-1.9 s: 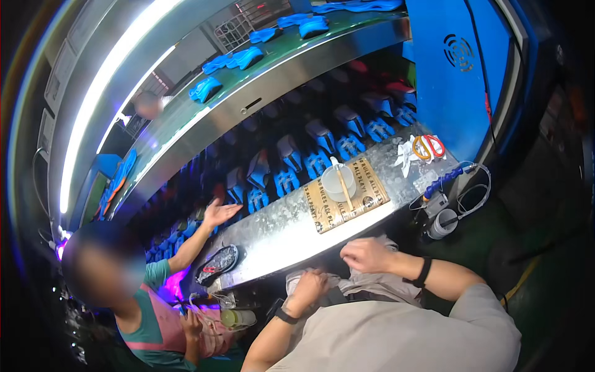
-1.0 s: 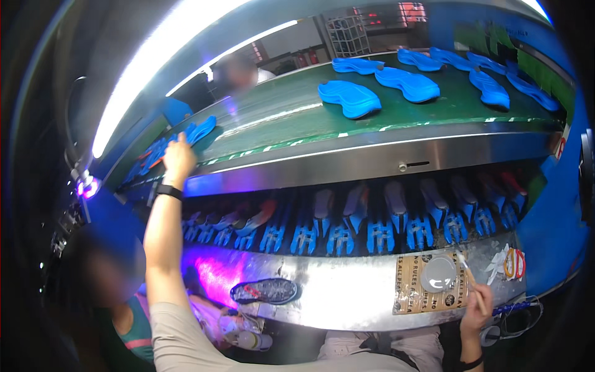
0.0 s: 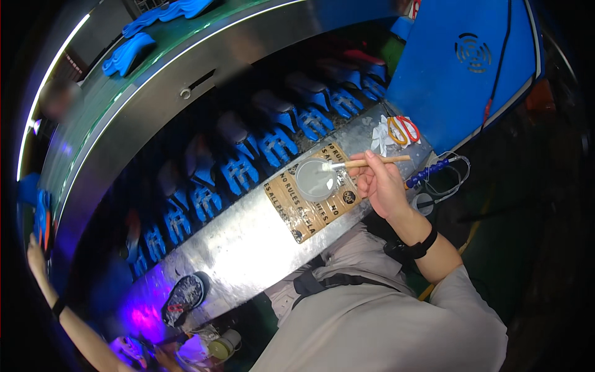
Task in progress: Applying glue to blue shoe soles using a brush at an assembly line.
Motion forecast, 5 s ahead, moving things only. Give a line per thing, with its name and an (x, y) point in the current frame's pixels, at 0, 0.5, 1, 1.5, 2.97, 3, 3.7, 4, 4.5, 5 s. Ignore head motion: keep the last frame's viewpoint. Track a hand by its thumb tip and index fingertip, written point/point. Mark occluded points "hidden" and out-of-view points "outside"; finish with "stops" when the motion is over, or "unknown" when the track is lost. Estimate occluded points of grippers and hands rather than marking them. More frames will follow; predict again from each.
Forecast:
wooden-handled glue brush: (366, 162) (354, 164) (355, 177) (296, 226) (317, 254) (314, 253) (311, 279) (329, 213) (334, 174) (325, 201)
blue shoe sole: (53, 219) (75, 242) (237, 257) (248, 257) (224, 257) (225, 257) (224, 259) (222, 256) (233, 257) (233, 254)
right hand: (369, 152)/(357, 161) (338, 170)/(336, 168) (335, 183)/(329, 177) (284, 233)/(273, 226) (304, 262)/(292, 256) (302, 262)/(290, 256) (304, 283)/(292, 280) (317, 220)/(308, 218) (318, 182)/(316, 179) (309, 208)/(304, 203)

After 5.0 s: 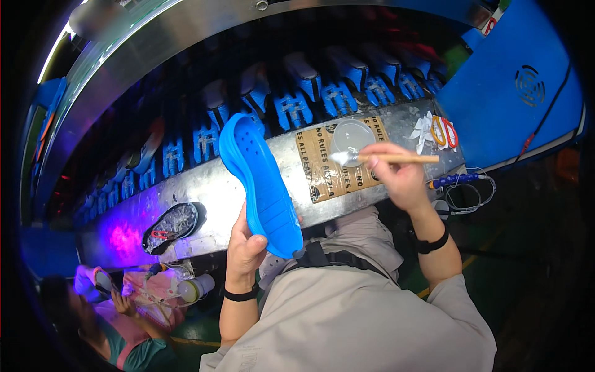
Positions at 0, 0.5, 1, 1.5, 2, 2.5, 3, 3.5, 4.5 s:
wooden-handled glue brush: (387, 158) (348, 216) (359, 208) (388, 183) (383, 191) (352, 193) (347, 187) (384, 143) (336, 183)
blue shoe sole: (261, 186) (257, 186) (249, 181) (263, 183) outside outside outside outside hidden
blue shoe sole: hidden hidden hidden (44, 108) (44, 108) (52, 112) (47, 111) (49, 112) (218, 201)
left hand: (265, 237)/(272, 190) (267, 246)/(266, 189) (266, 247)/(256, 185) (221, 229)/(266, 183) (105, 0)/(125, 1) (48, 144)/(39, 136) (39, 136)/(37, 131) (50, 119)/(52, 130) (224, 236)/(238, 203)
right hand: (369, 159)/(364, 154) (330, 219)/(323, 211) (338, 216)/(330, 208) (381, 184)/(369, 178) (378, 189)/(368, 183) (342, 193)/(335, 192) (333, 190)/(326, 185) (367, 145)/(368, 145) (319, 187)/(313, 178)

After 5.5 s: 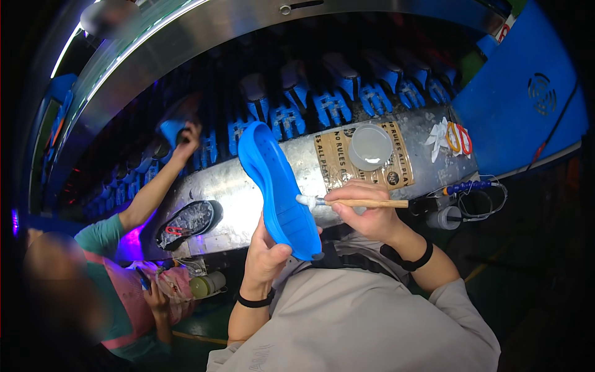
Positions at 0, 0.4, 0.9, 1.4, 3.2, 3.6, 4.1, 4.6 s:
wooden-handled glue brush: (354, 202) (361, 219) (356, 212) (365, 223) (369, 198) (364, 194) (402, 152) (406, 155)
blue shoe sole: (279, 192) (269, 188) (266, 186) (256, 182) outside stops
blue shoe sole: hidden hidden hidden hidden (64, 120) (60, 124) (72, 103) (82, 137)
left hand: (291, 249)/(293, 200) (286, 251)/(279, 195) (293, 260)/(277, 192) (293, 260)/(262, 187) (64, 142)/(54, 143) (55, 145)/(54, 144) (59, 120)/(61, 129) (99, 162)/(103, 151)
right hand: (336, 206)/(331, 199) (341, 224)/(336, 220) (335, 214)/(330, 207) (341, 228)/(336, 220) (358, 197)/(355, 191) (349, 194)/(346, 186) (382, 150)/(382, 149) (386, 149)/(384, 145)

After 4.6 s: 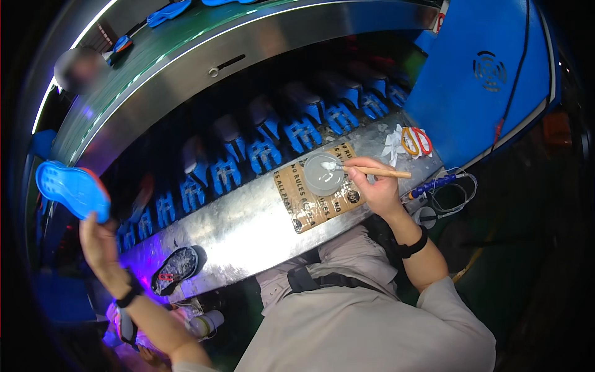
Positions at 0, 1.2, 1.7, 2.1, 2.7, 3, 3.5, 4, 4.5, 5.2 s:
wooden-handled glue brush: (368, 170) (287, 218) (293, 235) (303, 254) (298, 250) (308, 265) (306, 255) (317, 269) (352, 223) (350, 174)
blue shoe sole: (73, 191) (248, 237) (243, 237) (230, 235) (223, 236) (222, 237) (223, 236) (223, 237) (219, 236) (239, 234)
left hand: (93, 214)/(95, 204) (263, 284)/(254, 244) (253, 285)/(248, 243) (240, 286)/(239, 244) (240, 297)/(238, 246) (238, 298)/(236, 247) (240, 297)/(240, 248) (239, 292)/(238, 246) (235, 287)/(236, 245) (253, 283)/(249, 243)
right hand: (349, 169)/(347, 165) (272, 226)/(263, 217) (278, 241)/(270, 236) (285, 260)/(279, 257) (282, 258)/(272, 250) (292, 272)/(282, 266) (290, 263)/(280, 254) (301, 277)/(292, 270) (341, 226)/(331, 216) (335, 179)/(334, 173)

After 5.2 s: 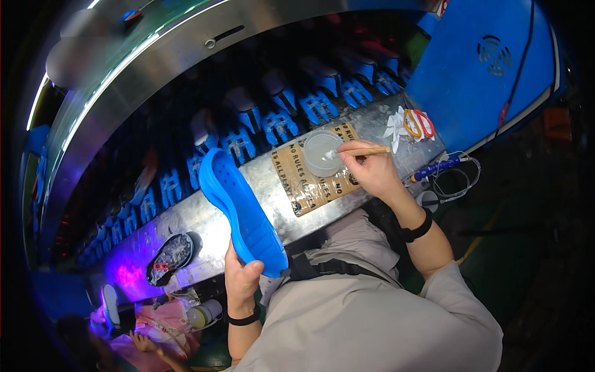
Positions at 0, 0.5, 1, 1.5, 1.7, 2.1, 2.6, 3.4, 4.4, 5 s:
wooden-handled glue brush: (359, 152) (348, 187) (331, 222) (340, 234) (343, 233) (387, 164) (386, 156) (382, 157) (380, 155) (358, 143)
blue shoe sole: (243, 213) (248, 211) (250, 213) (244, 213) (240, 211) (251, 206) (152, 77) (106, 35) stops
blue shoe sole: hidden hidden hidden hidden hidden hidden hidden (37, 171) (37, 188) (252, 269)
left hand: (260, 262)/(254, 222) (260, 262)/(261, 223) (262, 266)/(266, 220) (265, 266)/(261, 221) (266, 264)/(261, 218) (264, 254)/(261, 218) (72, 148)/(135, 84) (49, 180)/(36, 189) unknown
right hand: (344, 156)/(342, 150) (331, 187)/(325, 176) (313, 230)/(305, 223) (322, 242)/(315, 237) (324, 241)/(316, 234) (380, 165)/(373, 152) (379, 152)/(376, 143) (378, 153)/(376, 145) (372, 154)/(370, 147) (341, 150)/(341, 148)

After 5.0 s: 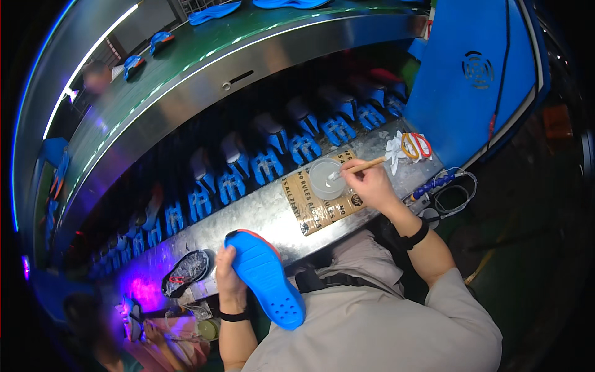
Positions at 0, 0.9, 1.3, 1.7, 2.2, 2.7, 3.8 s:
wooden-handled glue brush: (359, 167) (318, 222) (317, 209) (314, 224) (315, 233) (317, 243) (368, 176)
blue shoe sole: (265, 279) (271, 258) (271, 260) (264, 257) (259, 255) (254, 253) (217, 223)
left hand: (229, 247)/(239, 236) (262, 278)/(273, 253) (259, 280)/(272, 255) (255, 279)/(266, 253) unknown
right hand: (344, 175)/(344, 173) (305, 228)/(300, 223) (303, 218)/(299, 213) (300, 232)/(293, 227) (299, 245)/(293, 241) (300, 254)/(294, 249) (363, 175)/(360, 168)

